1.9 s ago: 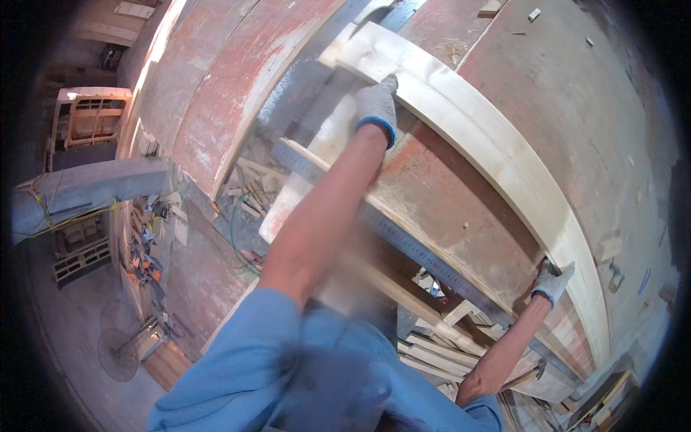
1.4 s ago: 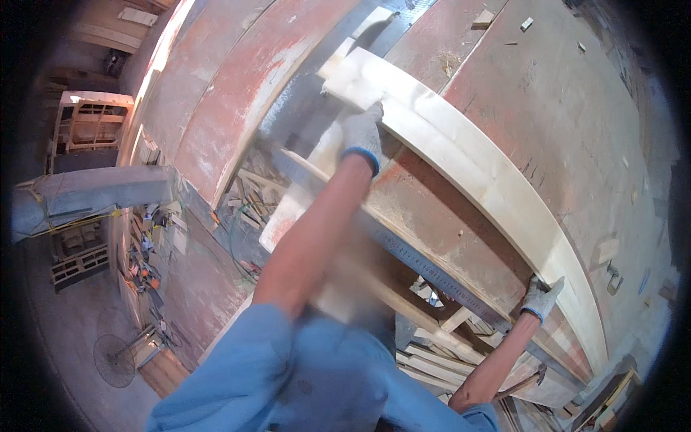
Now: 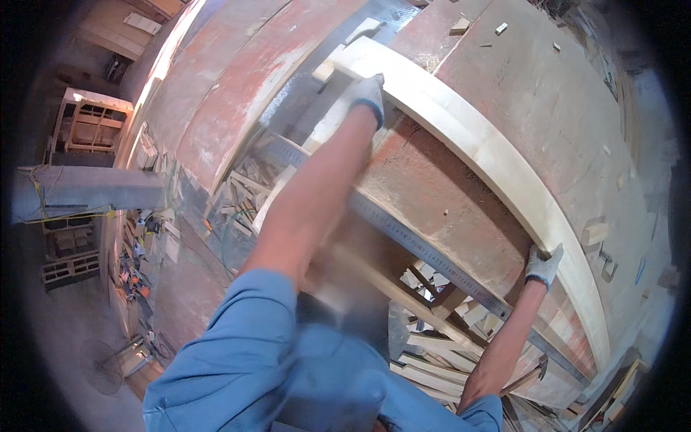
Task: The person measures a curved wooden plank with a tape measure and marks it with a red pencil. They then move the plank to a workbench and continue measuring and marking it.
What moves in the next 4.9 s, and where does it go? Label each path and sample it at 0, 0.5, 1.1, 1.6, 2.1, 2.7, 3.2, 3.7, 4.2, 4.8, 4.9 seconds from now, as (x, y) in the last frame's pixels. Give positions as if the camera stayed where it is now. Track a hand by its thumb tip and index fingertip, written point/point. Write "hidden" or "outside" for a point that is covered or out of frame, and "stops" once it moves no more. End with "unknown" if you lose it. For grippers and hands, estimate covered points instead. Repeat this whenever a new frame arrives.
stack of long pale wooden planks: (497, 154) (420, 196) (277, 270) (301, 287) (299, 307) (282, 302) (362, 242) (358, 231) (360, 198) (418, 239) (422, 246)
left hand: (384, 72)/(381, 73) (322, 125)/(330, 123) (266, 245)/(276, 237) (254, 277)/(265, 267) (235, 275)/(247, 258) (295, 308)/(300, 292) (293, 283)/(298, 278) (388, 284)/(385, 279) (390, 258)/(388, 254) (382, 267)/(374, 256) (384, 267)/(376, 257)
right hand: (546, 244)/(555, 241) (560, 302)/(546, 296) (558, 336)/(556, 336) (552, 300)/(544, 305) (545, 284)/(535, 284) (426, 286)/(442, 299) (505, 232)/(497, 238) (496, 226)/(488, 225) (512, 219)/(511, 206) (520, 214)/(518, 202) (516, 210)/(513, 199)

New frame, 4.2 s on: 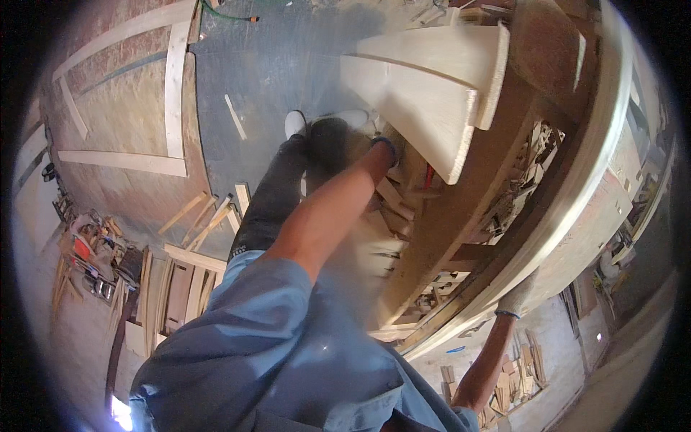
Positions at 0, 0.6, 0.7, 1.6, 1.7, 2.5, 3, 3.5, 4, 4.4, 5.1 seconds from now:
stack of long pale wooden planks: (592, 167) (560, 227) (555, 231) (613, 206) (613, 208) (581, 213) (526, 223) (562, 249) stops
pair of short tapered wooden boards: (426, 92) (426, 92) (426, 92) (426, 92) (426, 92) (426, 92) (426, 92) (344, 97) (291, 125) (287, 122) (318, 134)
left hand: (411, 135)/(407, 127) (406, 136)/(412, 118) (404, 137)/(408, 119) (409, 161)/(410, 158) (415, 157)/(416, 154) (378, 129)/(378, 115) (451, 85)/(509, 78) (291, 124)/(328, 102) (247, 188)/(266, 171) (235, 181)/(247, 149) (284, 205)/(294, 179)
right hand: (534, 266)/(532, 254) (534, 269)/(534, 257) (537, 265)/(536, 253) (553, 271)/(550, 258) (553, 276)/(548, 263) (544, 267)/(541, 255) (533, 255)/(528, 248) (522, 270)/(526, 256) (400, 66)/(426, 66) (435, 52)/(455, 49) (341, 104)/(339, 115)

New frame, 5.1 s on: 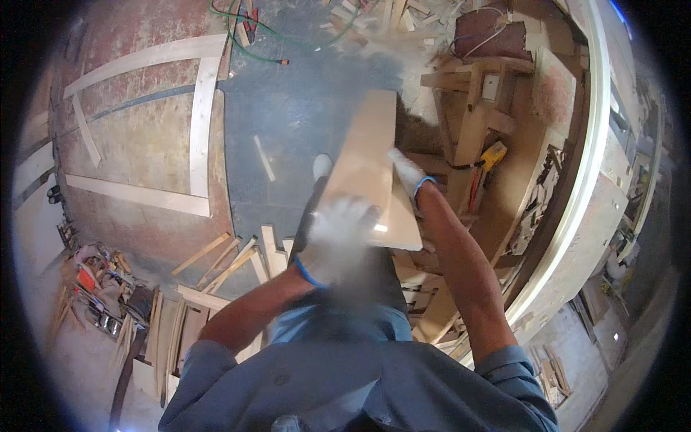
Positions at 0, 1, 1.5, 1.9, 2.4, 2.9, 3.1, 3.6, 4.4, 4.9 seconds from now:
stack of long pale wooden planks: (592, 162) (592, 162) (592, 162) (592, 162) (592, 162) (592, 162) (592, 162) (592, 162) (566, 189) (557, 132)
pair of short tapered wooden boards: (367, 173) (318, 133) (312, 150) (316, 138) (336, 118) (357, 130) (354, 122) (363, 131) (421, 100) (331, 91)
red pencil: (475, 189) (475, 189) (475, 189) (455, 165) (472, 174) (454, 124) (464, 140) (468, 198) (547, 284) (541, 272)
left hand: (362, 234)/(375, 209) (305, 136)/(331, 131) (309, 134)/(340, 121) (323, 148)/(349, 136) (349, 146)/(366, 129) (374, 169)/(389, 148) (368, 170)/(381, 150) (377, 175)/(394, 161) (450, 118)/(457, 127) (327, 70)/(332, 67)
right hand: (389, 146)/(382, 157) (399, 255)/(418, 239) (472, 187)/(472, 185) (452, 169)/(453, 174) (465, 180)/(466, 179) (465, 138)/(477, 135) (462, 146)/(476, 142) (458, 204)/(446, 191) (549, 273)/(544, 270) (536, 260)/(522, 263)

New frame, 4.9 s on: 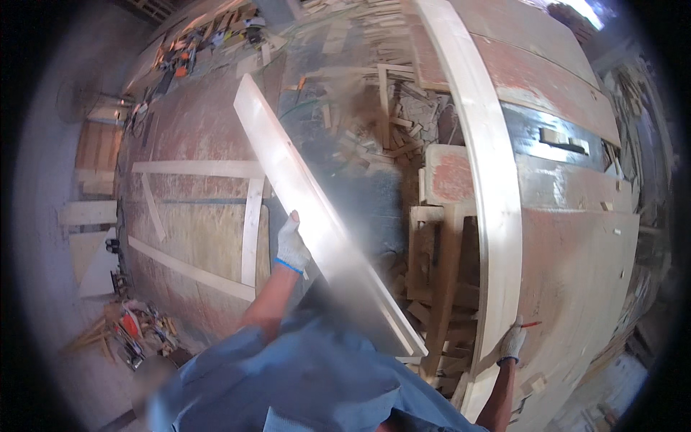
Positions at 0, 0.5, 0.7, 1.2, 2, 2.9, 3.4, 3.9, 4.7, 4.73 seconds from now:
stack of long pale wooden planks: (497, 194) (525, 131) (504, 85) (377, 53) (355, 4) outside outside outside outside outside
pair of short tapered wooden boards: (315, 216) (282, 177) (272, 146) (274, 73) (292, 9) outside outside outside outside outside
red pencil: (528, 325) (563, 327) (548, 284) (395, 135) (333, 34) outside outside outside outside outside
left hand: (295, 210)/(305, 205) (260, 167)/(274, 163) (252, 139)/(264, 137) (260, 63)/(268, 65) (281, 4)/(287, 7) outside outside outside outside outside
right hand: (519, 315)/(508, 322) (548, 318)/(541, 318) (535, 288)/(522, 288) (404, 181)/(396, 182) (333, 71)/(330, 77) outside outside outside outside outside

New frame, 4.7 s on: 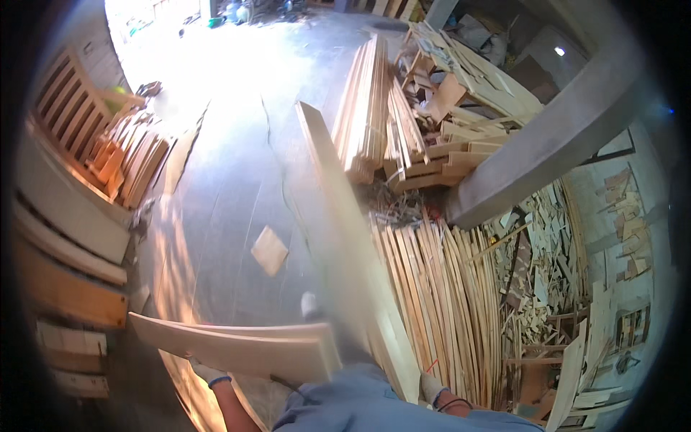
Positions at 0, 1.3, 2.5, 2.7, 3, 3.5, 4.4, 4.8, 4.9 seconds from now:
stack of long pale wooden planks: (351, 243) (347, 49) (383, 24) (387, 20) (395, 24) (420, 30) (468, 59) (481, 66) (488, 67)
pair of short tapered wooden boards: (243, 350) (267, 45) outside outside outside (407, 5) (454, 37) (479, 53) (485, 58)
red pencil: (432, 366) hidden hidden hidden hidden hidden hidden (453, 47) (461, 48)
left hand: (190, 352)/(197, 340) (238, 57)/(241, 64) (334, 4)/(336, 6) (351, 3)/(352, 6) (374, 3)/(375, 6) (405, 12)/(406, 16) (456, 42)/(456, 45) (479, 55)/(478, 58) (485, 59)/(484, 62)
right hand: (419, 374)/(409, 379) (334, 78)/(338, 87) (360, 27)/(363, 31) (363, 21)/(364, 25) (367, 20)/(366, 24) (388, 23)/(385, 26) (431, 40)/(429, 41) (452, 49)/(452, 50) (460, 51)/(460, 52)

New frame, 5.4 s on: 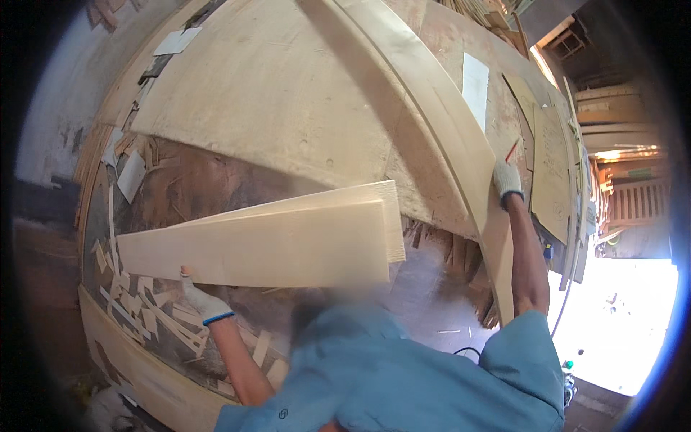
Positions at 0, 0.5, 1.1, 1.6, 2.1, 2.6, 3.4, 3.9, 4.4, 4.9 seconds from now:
stack of long pale wooden planks: (451, 124) (417, 94) (424, 109) stops
pair of short tapered wooden boards: (265, 243) (265, 128) (258, 95) (265, 102) (311, 98) stops
yellow tape measure: hidden (238, 164) (255, 149) (242, 167) (322, 192) (340, 204) (359, 210) (339, 249) stops
red pencil: (511, 152) (477, 137) (429, 175) (404, 181) (344, 176) (356, 181) (365, 175) (391, 123) (407, 142) (391, 122)
left hand: (181, 268)/(191, 257) (208, 126)/(213, 126) (248, 137)/(248, 140) (235, 161)/(246, 153) (320, 185)/(323, 174) (344, 202)/(340, 193) (364, 214)/(356, 201) (342, 223)/(340, 233) (333, 222)/(332, 235) (334, 225)/(333, 236)
right hand: (493, 168)/(496, 169) (454, 123)/(449, 135) (419, 157)/(410, 162) (387, 164)/(385, 169) (334, 181)/(334, 199) (352, 190)/(356, 201) (365, 190)/(369, 200) (388, 139)/(390, 145) (398, 130)/(390, 144) (385, 127)/(384, 132)

